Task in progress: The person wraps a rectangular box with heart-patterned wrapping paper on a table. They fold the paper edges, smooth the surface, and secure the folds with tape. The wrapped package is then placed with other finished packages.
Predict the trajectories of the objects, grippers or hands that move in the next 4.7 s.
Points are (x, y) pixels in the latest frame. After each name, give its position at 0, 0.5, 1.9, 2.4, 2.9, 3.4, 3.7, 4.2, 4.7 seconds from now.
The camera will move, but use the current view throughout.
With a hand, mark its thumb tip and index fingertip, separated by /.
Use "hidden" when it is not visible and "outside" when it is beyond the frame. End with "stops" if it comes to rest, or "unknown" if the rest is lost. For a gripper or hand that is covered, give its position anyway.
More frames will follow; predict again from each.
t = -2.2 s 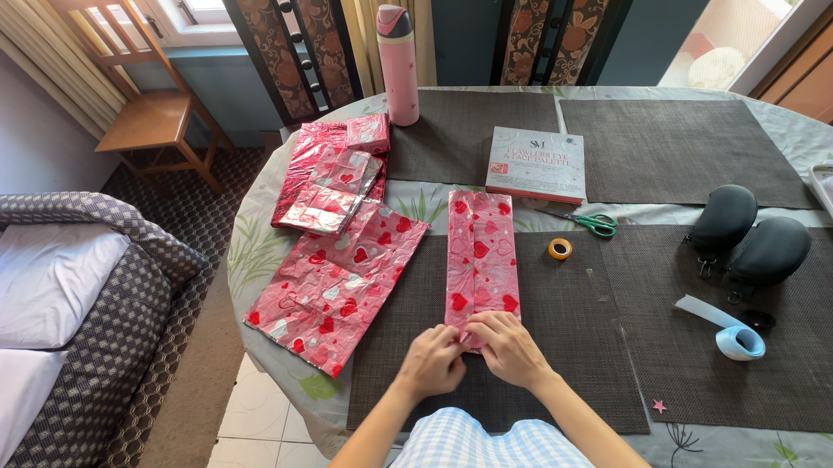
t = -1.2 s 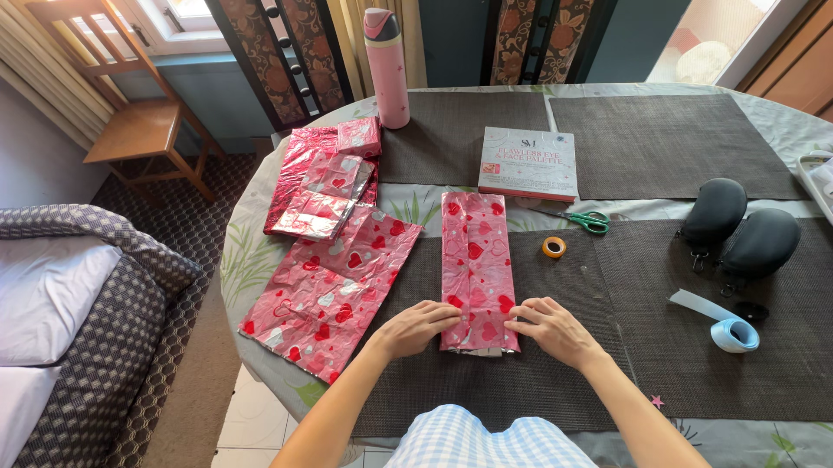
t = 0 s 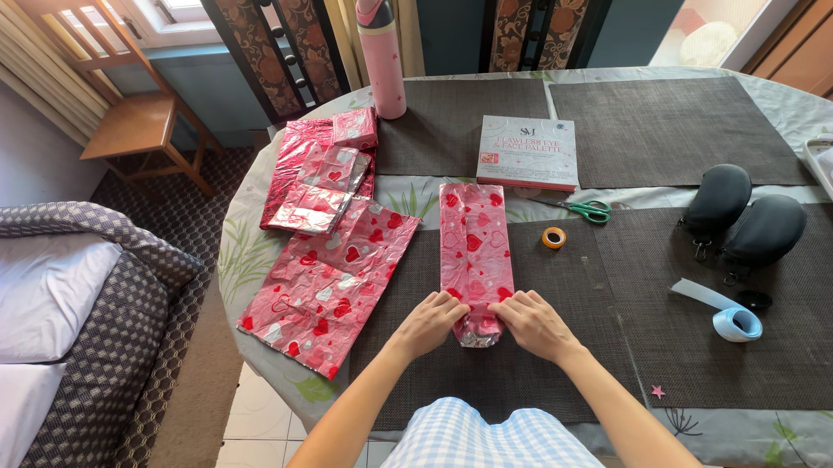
left hand: (450, 325)/(465, 311) (436, 341)/(462, 332) (462, 324)/(466, 316) (465, 325)/(469, 315) (464, 321)/(466, 311) (462, 326)/(469, 314) (452, 337)/(470, 321) (454, 329)/(473, 325) (461, 339)/(467, 321)
right hand: (503, 323)/(493, 309) (520, 337)/(501, 332) (503, 321)/(491, 311) (497, 325)/(492, 314) (496, 322)/(492, 311) (495, 324)/(487, 313) (507, 327)/(495, 315) (505, 327)/(490, 318) (497, 341)/(493, 324)

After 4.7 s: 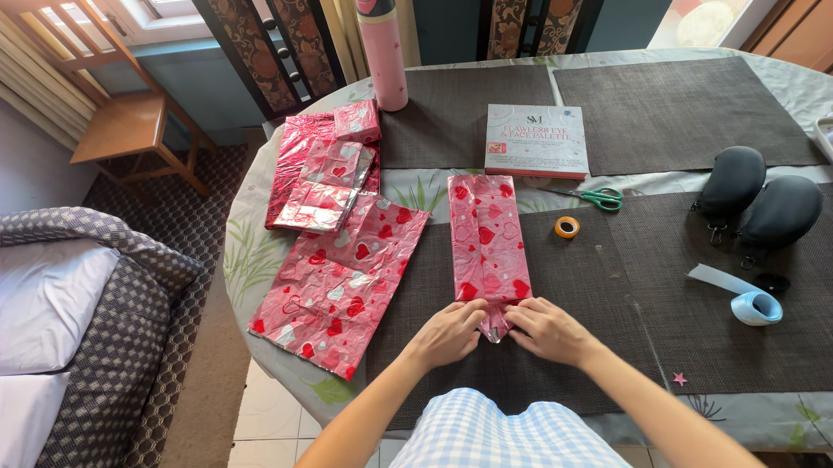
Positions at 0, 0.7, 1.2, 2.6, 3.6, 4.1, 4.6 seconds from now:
right hand: (513, 334)/(508, 317) (512, 334)/(505, 320) (506, 333)/(505, 316) (501, 317)/(502, 308) (509, 326)/(502, 312) (505, 324)/(505, 312) (510, 317)/(503, 304)

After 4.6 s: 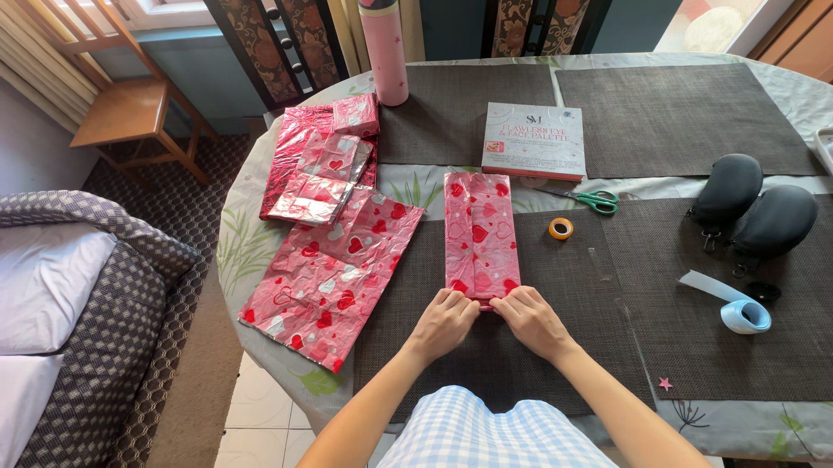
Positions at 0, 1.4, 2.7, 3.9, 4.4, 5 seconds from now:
left hand: (474, 317)/(475, 304) (470, 292)/(457, 278) (475, 297)/(472, 279) (477, 288)/(467, 280) stops
right hand: (500, 314)/(494, 302) (496, 289)/(517, 276) (493, 294)/(495, 284) (524, 283)/(520, 275) (611, 284)/(617, 267) (607, 271)/(608, 273)

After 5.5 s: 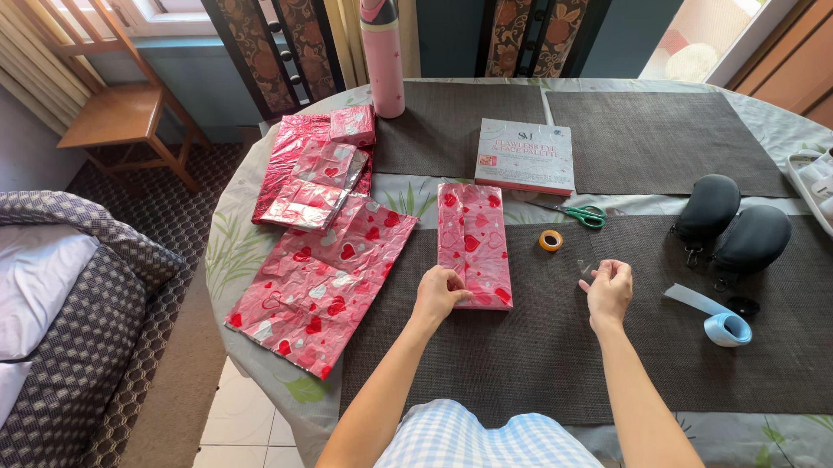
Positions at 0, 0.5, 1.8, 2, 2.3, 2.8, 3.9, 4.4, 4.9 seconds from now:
strip of clear tape: (584, 269) (586, 268) (584, 266) (583, 270) (585, 273) (585, 272) (582, 256) (519, 277) (474, 290)
right hand: (605, 261)/(601, 264) (586, 275)/(601, 268) (596, 278)/(595, 280) (594, 274)/(593, 273) (594, 285)/(598, 279) (594, 288)/(599, 281) (597, 258)/(594, 241) (523, 276)/(523, 263) (481, 298)/(479, 281)

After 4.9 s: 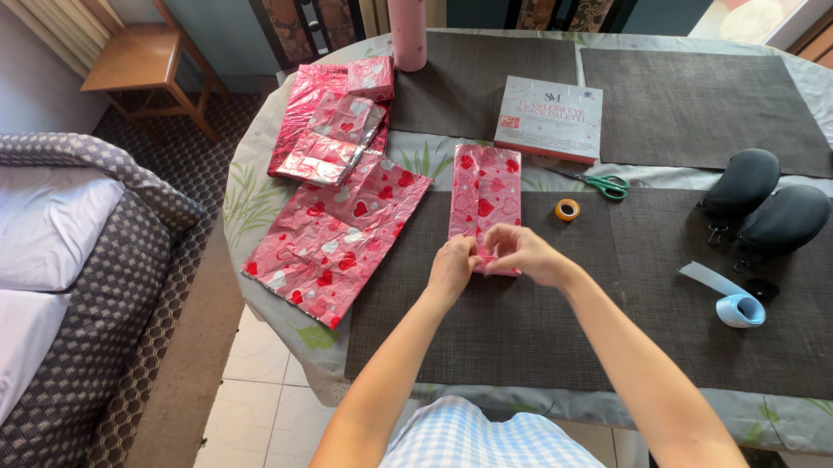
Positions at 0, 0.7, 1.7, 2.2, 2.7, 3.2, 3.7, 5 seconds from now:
right hand: (488, 267)/(487, 250) (483, 261)/(488, 239) (486, 261)/(487, 236) (499, 253)/(496, 233) (502, 255)/(503, 250) (495, 248)/(500, 242) (489, 239)/(493, 236) (487, 235)/(489, 231)

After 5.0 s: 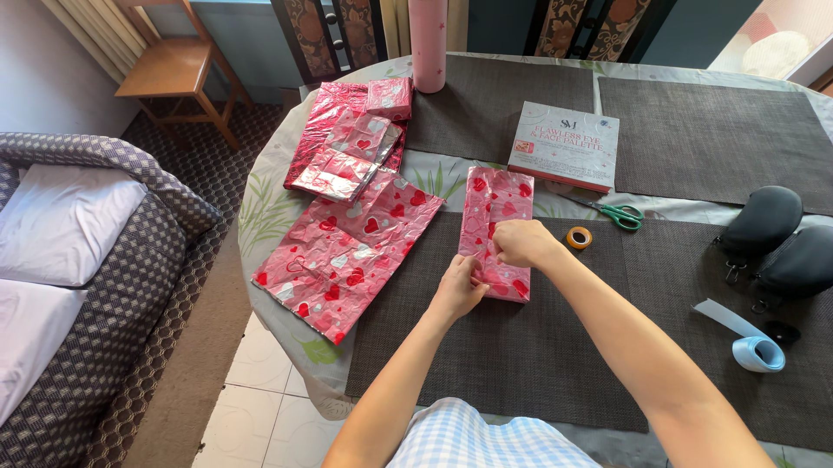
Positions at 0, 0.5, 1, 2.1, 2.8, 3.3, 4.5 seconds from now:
long box in pink heart-patterned wrapping paper: (496, 233) (496, 233) (497, 231) (495, 235) (499, 235) (497, 235) (507, 290)
left hand: (486, 286)/(480, 270) (488, 287)/(485, 281) (486, 288)/(489, 281) (449, 273)/(447, 265) (478, 290)/(482, 278) (479, 290)/(478, 278) (481, 276)/(451, 265)
right hand: (501, 258)/(503, 255) (502, 258)/(504, 253) (499, 262)/(503, 251) (488, 291)/(499, 269) (490, 298)/(500, 275) (493, 306)/(492, 273) (516, 271)/(510, 266)

